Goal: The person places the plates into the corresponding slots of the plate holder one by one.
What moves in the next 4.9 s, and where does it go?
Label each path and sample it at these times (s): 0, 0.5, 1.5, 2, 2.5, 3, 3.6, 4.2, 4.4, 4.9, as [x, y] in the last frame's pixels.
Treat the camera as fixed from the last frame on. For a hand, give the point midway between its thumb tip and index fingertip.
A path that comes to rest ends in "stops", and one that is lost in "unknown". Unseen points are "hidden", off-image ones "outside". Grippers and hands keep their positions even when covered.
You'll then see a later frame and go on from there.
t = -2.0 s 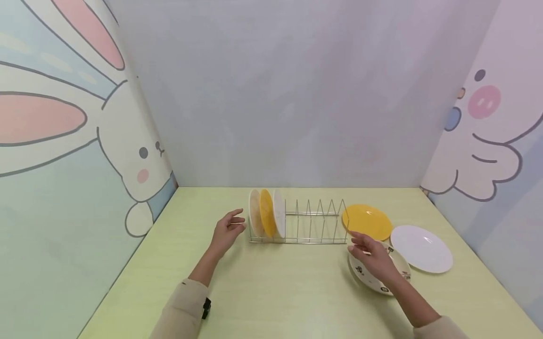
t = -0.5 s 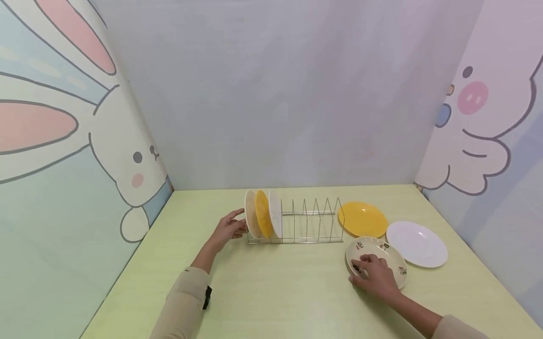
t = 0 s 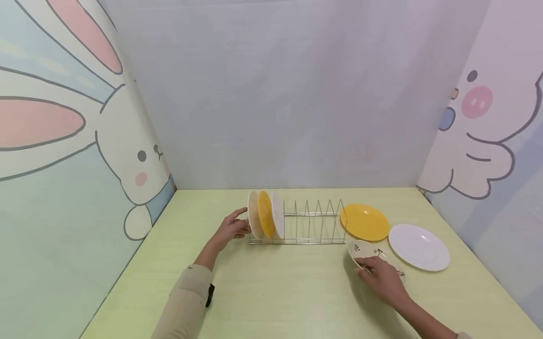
cream floral plate: [376, 261] [381, 249] [366, 236] [340, 213] [309, 198] [297, 196] [292, 203] [288, 209] stops
right hand: [359, 268] [389, 251] [386, 234] [360, 212] [327, 199] [309, 197] [298, 209] [290, 218] [290, 220] [288, 223]

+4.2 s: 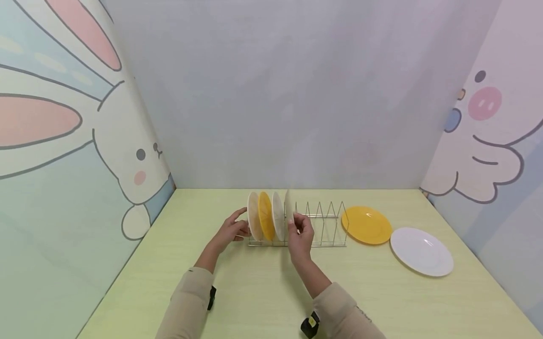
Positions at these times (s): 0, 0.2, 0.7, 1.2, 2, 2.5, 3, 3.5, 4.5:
right hand: [290, 220] [290, 222] [289, 225] [291, 228] [309, 240] [324, 246] [344, 245] [362, 240] [357, 231]

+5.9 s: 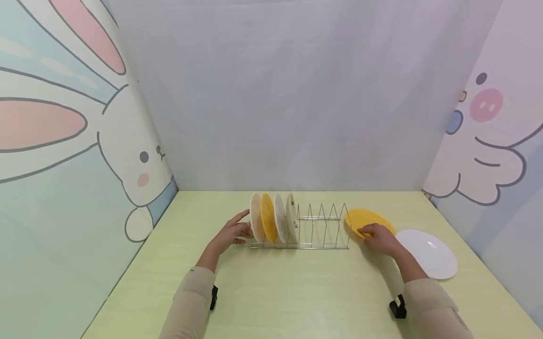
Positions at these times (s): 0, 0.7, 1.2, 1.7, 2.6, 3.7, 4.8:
yellow plate: [370, 224] [376, 218] [380, 214] [377, 215] [358, 201] [322, 195] [305, 207]
right hand: [365, 237] [387, 216] [397, 210] [394, 211] [375, 201] [337, 197] [310, 215]

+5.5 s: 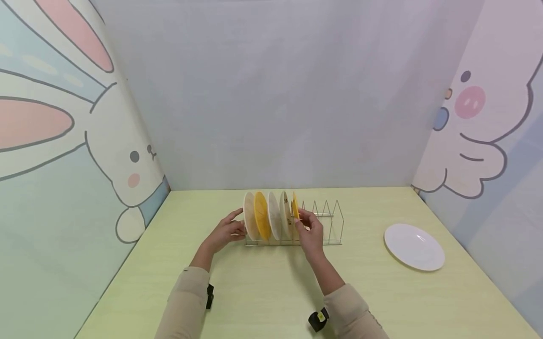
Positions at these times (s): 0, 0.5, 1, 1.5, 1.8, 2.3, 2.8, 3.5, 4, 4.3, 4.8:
right hand: [297, 217] [295, 222] [303, 225] [321, 237] [336, 241] [359, 243] [376, 245] [393, 246] [397, 256] [400, 259] [401, 247]

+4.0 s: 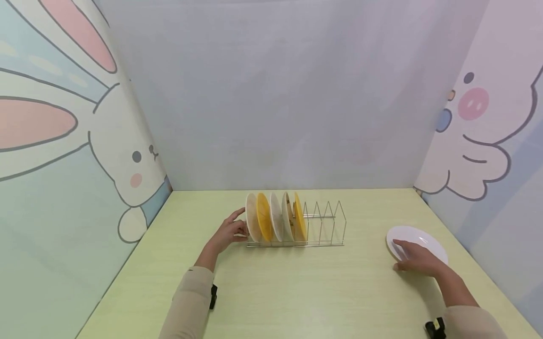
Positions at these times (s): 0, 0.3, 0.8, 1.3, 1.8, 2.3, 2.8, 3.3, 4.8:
white plate: [417, 246] [417, 245] [409, 240] [405, 236] [395, 223] [380, 217] [358, 202] [331, 194] [310, 216]
right hand: [399, 258] [402, 261] [403, 249] [416, 226] [413, 217] [400, 213] [376, 202] [346, 195] [312, 221]

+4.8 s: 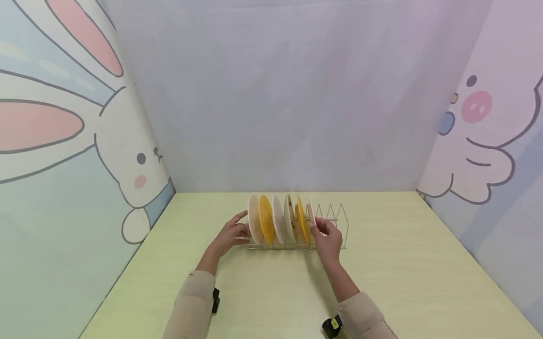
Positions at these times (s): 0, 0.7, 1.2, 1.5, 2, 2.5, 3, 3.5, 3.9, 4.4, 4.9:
cream floral plate: [290, 218] [290, 218] [290, 218] [290, 219] [285, 220] [284, 218] [284, 218] [282, 211] stops
yellow plate: [302, 218] [302, 218] [302, 218] [301, 221] [295, 224] [294, 224] [294, 224] [287, 219] [285, 217] stops
white plate: [312, 218] [313, 222] [313, 222] [313, 224] [309, 231] [309, 231] [309, 231] [302, 237] stops
wire plate rack: [299, 232] [299, 232] [299, 232] [297, 234] [297, 240] [295, 242] [295, 242] [297, 246] stops
left hand: [247, 221] [242, 219] [251, 222] [252, 218] [250, 208] [247, 220] [257, 224] [259, 213] [257, 212] [274, 230] [275, 226]
right hand: [314, 223] [348, 216] [348, 218] [345, 225] [339, 249] [346, 223] [338, 220] [334, 239] [336, 234] [320, 215] [318, 218]

